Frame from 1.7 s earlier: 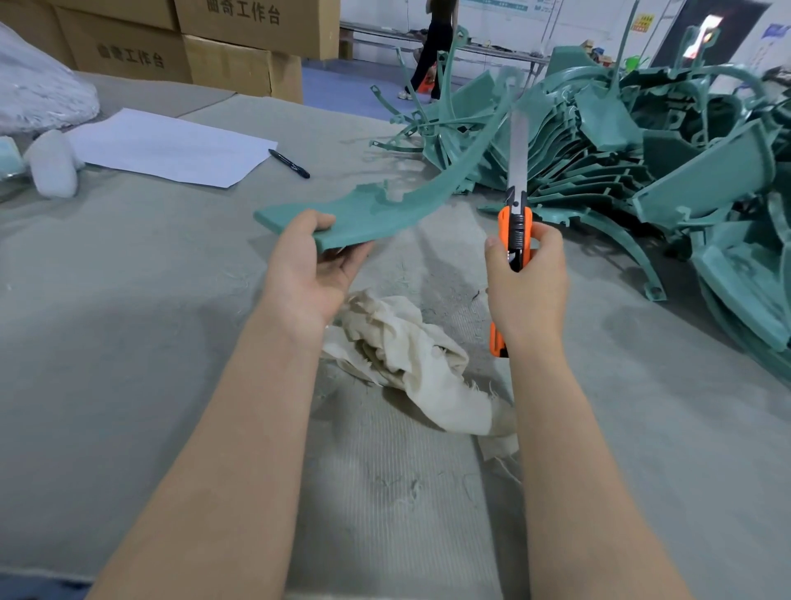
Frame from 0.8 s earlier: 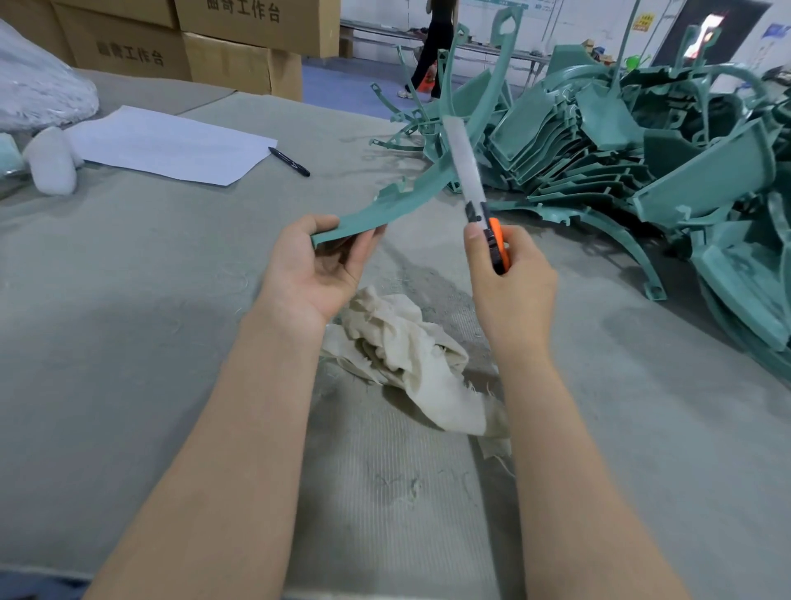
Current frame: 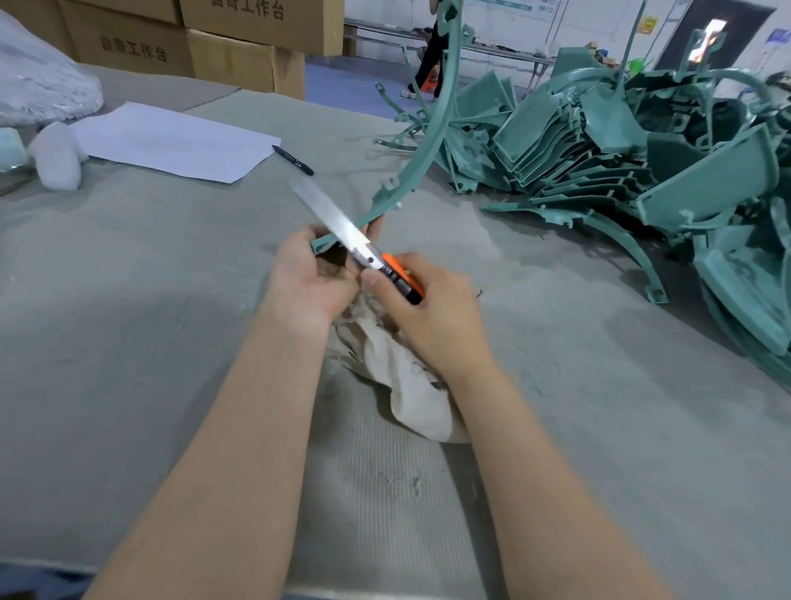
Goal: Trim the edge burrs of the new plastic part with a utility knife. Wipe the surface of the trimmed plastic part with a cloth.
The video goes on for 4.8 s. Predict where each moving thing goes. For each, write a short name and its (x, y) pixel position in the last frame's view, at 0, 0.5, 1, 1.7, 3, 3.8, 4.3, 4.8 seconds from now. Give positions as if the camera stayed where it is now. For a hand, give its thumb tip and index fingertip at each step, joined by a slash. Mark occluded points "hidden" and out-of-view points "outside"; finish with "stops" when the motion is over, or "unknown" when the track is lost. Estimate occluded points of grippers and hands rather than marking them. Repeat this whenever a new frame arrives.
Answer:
green curved plastic part: (389, 195) (370, 193) (360, 196) (313, 145) (341, 166) (327, 129) (418, 145) (381, 165)
orange utility knife: (383, 266) (479, 235) (450, 284) (500, 338) stops
off-white cloth: (402, 374) (402, 374) (402, 374) (402, 374) (514, 257) (411, 223) (450, 231) (499, 204)
left hand: (343, 224)/(356, 213) (342, 210)/(344, 209) (348, 209)/(351, 203) (327, 170)/(320, 156) (348, 191)/(347, 177) (328, 166)/(350, 149) (391, 180)/(416, 172) (402, 207)/(409, 185)
right hand: (369, 269)/(377, 274) (469, 217)/(468, 239) (451, 255)/(466, 255) (486, 265)/(483, 246) (544, 212)/(545, 199) (467, 235)/(455, 238) (408, 230)/(431, 182) (504, 228)/(530, 188)

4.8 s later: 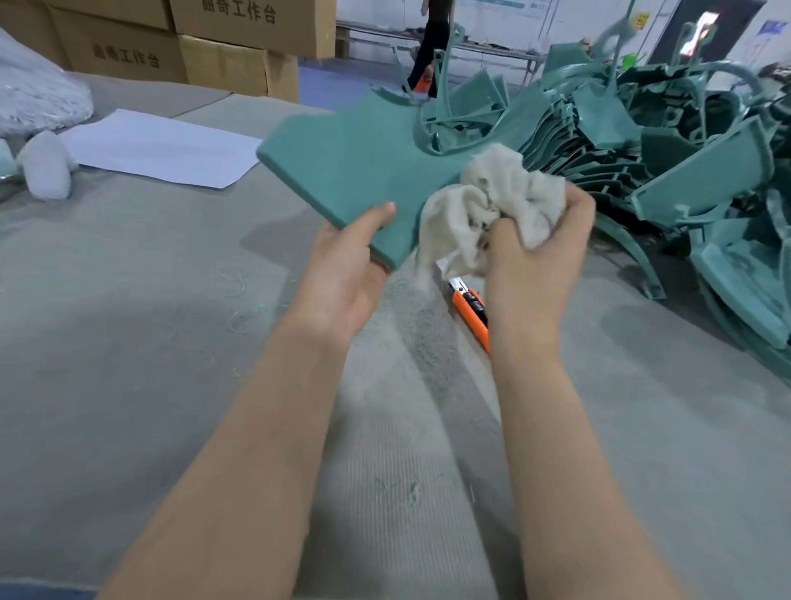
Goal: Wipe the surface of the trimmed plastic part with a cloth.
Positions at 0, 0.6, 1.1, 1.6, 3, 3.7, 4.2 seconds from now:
green curved plastic part: (371, 167) (362, 164) (383, 194) (359, 159) (434, 237) (429, 241) (448, 248)
off-white cloth: (488, 204) (402, 181) (428, 170) (383, 188) (483, 193) (479, 220) (512, 205)
left hand: (394, 209)/(400, 187) (353, 176)/(401, 176) (419, 227)/(436, 210) (356, 180)/(396, 183) (444, 257)/(453, 238) (442, 255)/(445, 241) (462, 269)/(471, 251)
right hand: (496, 228)/(522, 186) (411, 236)/(396, 198) (423, 219)/(417, 182) (382, 252)/(364, 207) (496, 192)/(476, 195) (468, 232)/(473, 207) (529, 200)/(501, 217)

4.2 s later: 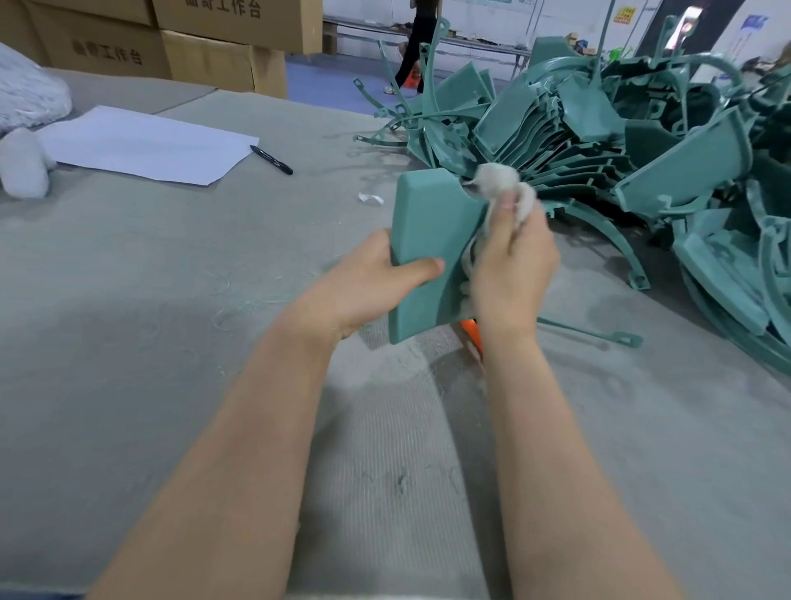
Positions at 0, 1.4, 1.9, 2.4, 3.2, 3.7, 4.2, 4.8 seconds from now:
green curved plastic part: (433, 241) (450, 241) (392, 242) (382, 207) (423, 175) (388, 201) (449, 249) (446, 268)
off-white cloth: (497, 198) (545, 216) (412, 176) (429, 199) (359, 182) (492, 191) (513, 234) (508, 238)
left hand: (447, 262)/(456, 243) (458, 266)/(464, 249) (410, 268)/(430, 270) (403, 223)/(416, 210) (353, 160)/(407, 171) (336, 153)/(394, 162) (443, 190)/(476, 214) (467, 204)/(486, 239)
right hand: (513, 192)/(486, 209) (597, 180)/(580, 193) (409, 190)/(393, 164) (444, 189)/(428, 186) (364, 228)/(361, 174) (499, 189)/(516, 164) (546, 206)/(512, 237) (544, 203)/(512, 235)

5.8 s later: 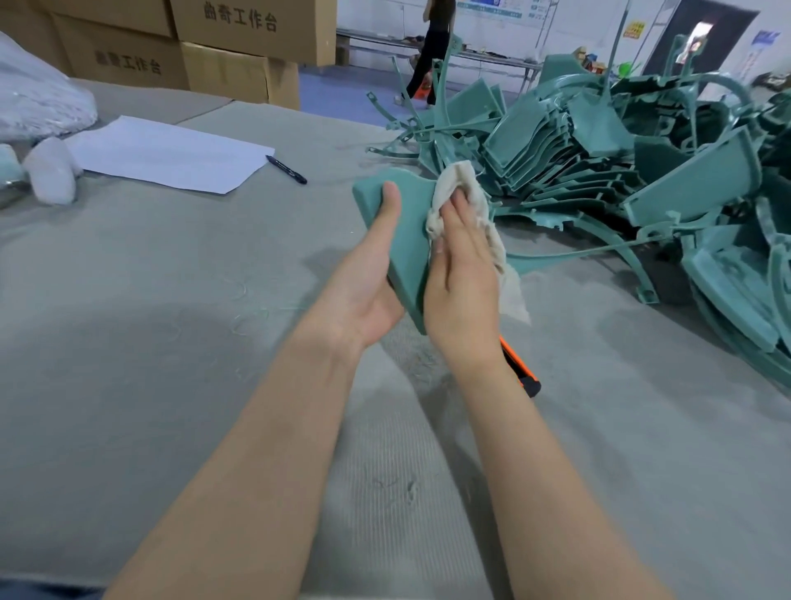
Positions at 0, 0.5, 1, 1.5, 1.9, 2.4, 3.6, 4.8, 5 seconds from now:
green curved plastic part: (412, 241) (364, 202) (429, 204) (417, 271) (408, 285) (393, 288) (374, 277) (397, 291) (388, 286)
off-white cloth: (470, 210) (373, 245) (483, 242) (590, 255) (574, 255) (580, 254) (582, 275) (588, 268) (582, 274)
left hand: (389, 188)/(444, 204) (293, 176)/(372, 191) (415, 212)/(444, 203) (396, 248)/(406, 236) (379, 263)/(384, 256) (364, 266)/(370, 262) (348, 250)/(357, 244) (372, 267)/(381, 259) (367, 261)/(373, 253)
right hand: (440, 242)/(443, 195) (410, 264)/(381, 244) (492, 227)/(484, 231) (622, 251)/(607, 252) (615, 233)/(578, 241) (624, 229)/(587, 241) (565, 261)/(578, 254) (612, 264)/(600, 256) (607, 271)/(591, 260)

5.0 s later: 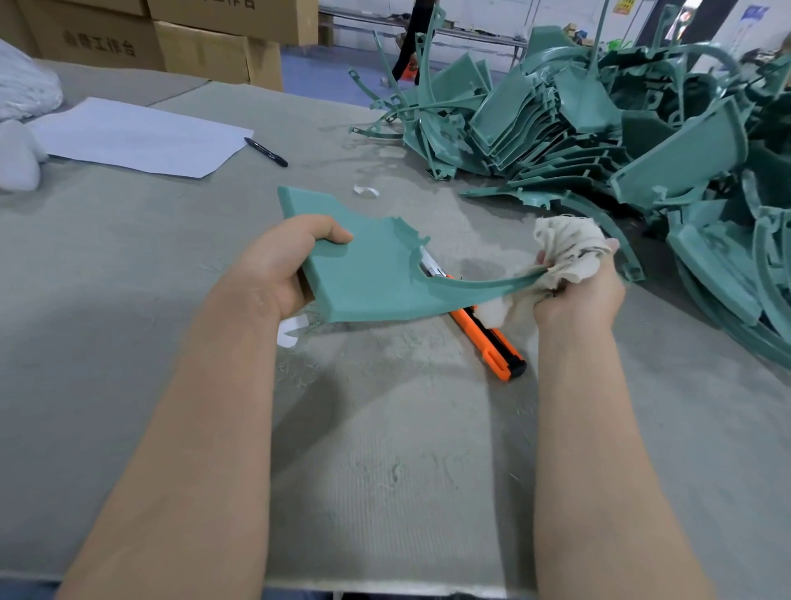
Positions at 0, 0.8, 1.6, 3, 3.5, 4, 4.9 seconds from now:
green curved plastic part: (371, 268) (365, 262) (453, 207) (389, 179) (358, 137) (471, 217) (356, 94)
off-white cloth: (569, 251) (574, 259) (527, 232) (442, 172) (405, 213) (541, 239) (403, 211)
left hand: (348, 243)/(354, 234) (344, 228)/(353, 218) (438, 214)/(444, 196) (383, 183)/(425, 192) (375, 179)/(385, 168) (474, 242)/(486, 232) (344, 160)/(368, 165)
right hand: (593, 247)/(577, 236) (616, 253)/(581, 242) (537, 215)/(504, 219) (425, 196)/(451, 154) (399, 210)/(383, 207) (550, 227)/(511, 238) (386, 217)/(385, 186)

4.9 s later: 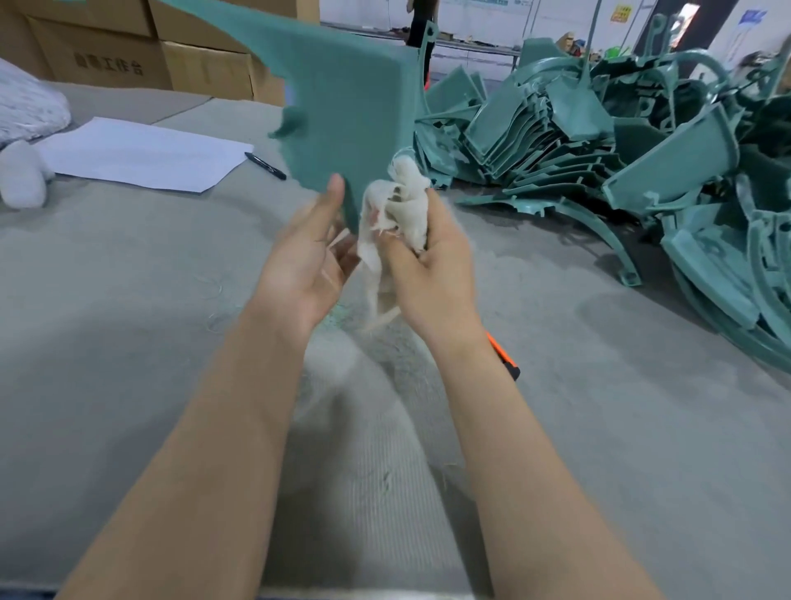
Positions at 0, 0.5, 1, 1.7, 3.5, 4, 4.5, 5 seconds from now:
green curved plastic part: (346, 111) (364, 158) (390, 183) (415, 248) (356, 241) (361, 253) (366, 265) (388, 265)
off-white cloth: (393, 223) (372, 234) (467, 271) (491, 198) (524, 266) (525, 271) (546, 246) (487, 230)
left hand: (335, 174)/(360, 178) (333, 147)/(391, 198) (373, 185)/(405, 193) (367, 170)/(416, 207) (308, 182)/(347, 205) unknown
right hand: (376, 229)/(374, 199) (361, 236)/(363, 244) (381, 213)/(400, 181) (521, 183)/(513, 163) (566, 206)/(556, 260) (568, 227)/(538, 255) (568, 232)/(546, 250) (512, 201)/(482, 193)

